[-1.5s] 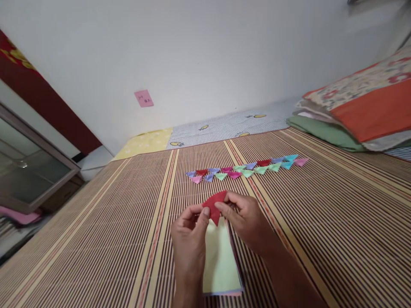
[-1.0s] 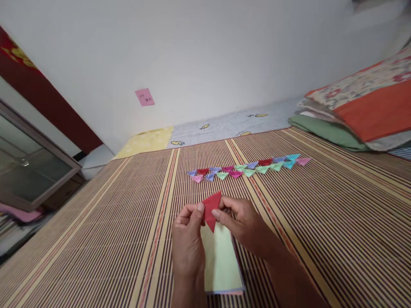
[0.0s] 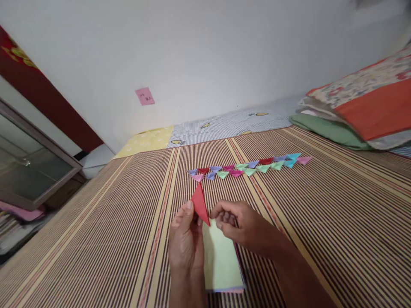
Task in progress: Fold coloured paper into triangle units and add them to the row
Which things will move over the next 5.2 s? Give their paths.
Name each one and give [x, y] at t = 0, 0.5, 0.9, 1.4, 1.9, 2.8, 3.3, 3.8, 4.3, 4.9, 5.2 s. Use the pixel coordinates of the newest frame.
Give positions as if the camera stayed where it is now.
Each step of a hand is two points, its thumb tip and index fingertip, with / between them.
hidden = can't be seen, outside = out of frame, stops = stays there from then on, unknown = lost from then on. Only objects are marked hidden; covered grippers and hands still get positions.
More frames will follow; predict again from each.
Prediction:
red folded paper: [200, 204] [212, 206] [214, 207] [212, 210] [216, 212] [215, 215] [220, 206] [210, 213] [211, 217] stops
left hand: [196, 201]/[196, 203] [207, 202]/[204, 205] [210, 201]/[212, 203] [209, 202]/[211, 201] [212, 201]/[215, 203] [201, 199]/[207, 198] [212, 204]/[210, 190] [197, 202]/[202, 198] [201, 204]/[203, 197] [206, 203]/[201, 196] [206, 204]/[197, 196]
right hand: [219, 224]/[214, 226] [219, 206]/[216, 208] [221, 206]/[208, 207] [218, 204]/[207, 201] [215, 201]/[209, 200] [219, 201]/[221, 209] [226, 192]/[226, 196] [225, 204]/[212, 200] [220, 204]/[213, 206] [222, 198]/[222, 200] [214, 206]/[214, 202]

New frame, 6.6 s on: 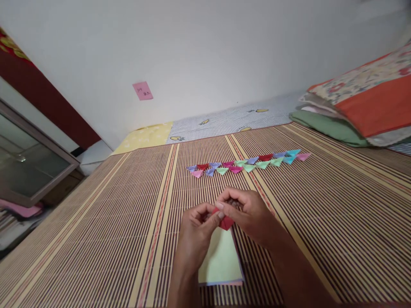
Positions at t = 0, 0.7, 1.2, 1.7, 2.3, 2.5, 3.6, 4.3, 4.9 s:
red folded paper: [225, 220] [217, 217] [217, 220] [220, 212] [219, 212] [218, 212] [220, 213] [221, 216] [219, 211]
left hand: [228, 211]/[225, 220] [215, 202]/[211, 205] [214, 203]/[209, 204] [202, 219]/[203, 199] [214, 203]/[210, 207] [213, 202]/[208, 205] [217, 201]/[210, 201] [216, 201]/[215, 203] [219, 204]/[217, 207]
right hand: [217, 203]/[219, 211] [218, 204]/[222, 213] [215, 206]/[221, 218] [221, 199]/[224, 209] [219, 200]/[223, 210] [219, 202]/[222, 211] [221, 199]/[219, 204] [220, 200]/[220, 207] [223, 195]/[224, 200]

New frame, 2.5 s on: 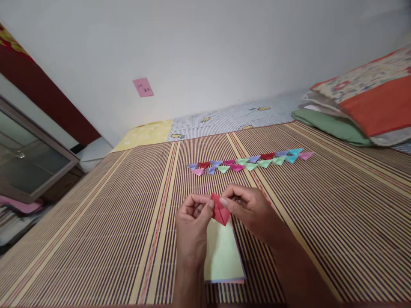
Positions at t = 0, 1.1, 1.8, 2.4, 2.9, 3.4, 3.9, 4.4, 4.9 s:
red folded paper: [220, 210] [222, 211] [223, 214] [221, 209] [201, 197] [205, 198] [213, 197] [211, 198] [207, 197]
left hand: [215, 199]/[210, 203] [219, 199]/[212, 199] [218, 199]/[216, 201] [221, 202]/[219, 205] [199, 194]/[195, 197] [202, 193]/[199, 194] [205, 196]/[201, 198] [199, 201]/[197, 198] [197, 199]/[195, 198]
right hand: [221, 200]/[225, 209] [223, 197]/[221, 202] [222, 198]/[221, 205] [225, 193]/[226, 198] [211, 200]/[215, 209] [215, 198]/[219, 200] [223, 196]/[218, 190] [218, 200]/[223, 207] [218, 197]/[223, 209]

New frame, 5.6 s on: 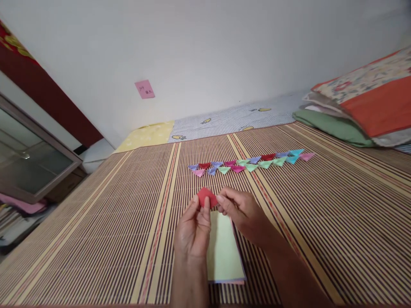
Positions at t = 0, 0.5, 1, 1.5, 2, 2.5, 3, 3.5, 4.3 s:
red folded paper: [207, 197] [203, 195] [204, 194] [202, 196] [207, 203] [215, 205] [218, 210] [219, 216] [209, 206]
left hand: [197, 202]/[194, 194] [193, 200]/[192, 192] [195, 199]/[193, 192] [193, 201]/[191, 193] [202, 194]/[205, 203] [213, 199]/[218, 203] [220, 207]/[218, 214] [225, 209]/[221, 220] [201, 201]/[204, 195]
right hand: [219, 196]/[223, 212] [217, 202]/[218, 204] [216, 195]/[217, 206] [215, 197]/[218, 206] [218, 196]/[219, 204] [214, 204]/[219, 214] [217, 200]/[217, 204] [217, 200]/[219, 208] [222, 211]/[211, 205]

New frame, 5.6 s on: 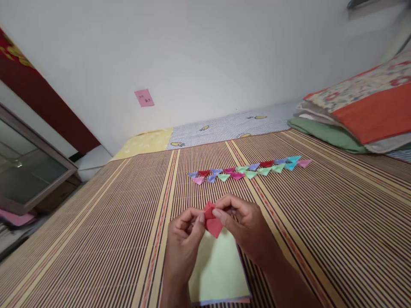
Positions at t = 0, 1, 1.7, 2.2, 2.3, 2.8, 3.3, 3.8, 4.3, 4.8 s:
red folded paper: [213, 220] [217, 218] [213, 216] [214, 218] [214, 218] [212, 224] [210, 220] [210, 222] [216, 222] [217, 210]
left hand: [207, 212]/[212, 219] [213, 214]/[211, 212] [208, 210]/[206, 209] [211, 210]/[209, 213] [209, 210]/[208, 214] [210, 210]/[212, 213] [204, 207]/[207, 214] stops
right hand: [215, 211]/[214, 215] [217, 209]/[217, 215] [218, 212]/[221, 215] [219, 208]/[224, 218] [219, 208]/[224, 219] [217, 214]/[222, 223] [217, 211]/[220, 218] [216, 213]/[220, 223] [208, 221]/[220, 230] [215, 212]/[212, 213]

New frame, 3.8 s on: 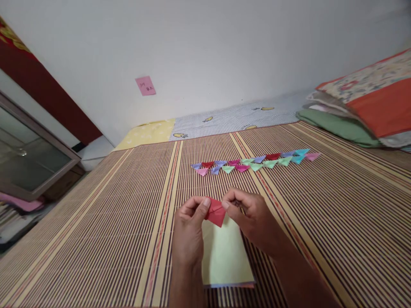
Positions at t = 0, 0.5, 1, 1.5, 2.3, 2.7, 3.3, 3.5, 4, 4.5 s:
red folded paper: [216, 212] [222, 212] [223, 200] [216, 193] [233, 207] [221, 204] [205, 207] [207, 208] [216, 214] [223, 216]
left hand: [210, 197]/[212, 206] [213, 200]/[214, 207] [216, 202]/[213, 206] [211, 200]/[208, 203] [227, 208]/[223, 210] [217, 201]/[215, 195] [201, 196]/[199, 194] [203, 197]/[201, 196] [216, 202]/[216, 201] [222, 206]/[216, 191]
right hand: [222, 203]/[225, 213] [214, 211]/[226, 219] [220, 202]/[218, 203] [221, 202]/[230, 212] [226, 197]/[227, 202] [227, 199]/[217, 201] [219, 205]/[210, 199] [224, 205]/[211, 204] [221, 202]/[219, 207] [223, 201]/[223, 209]

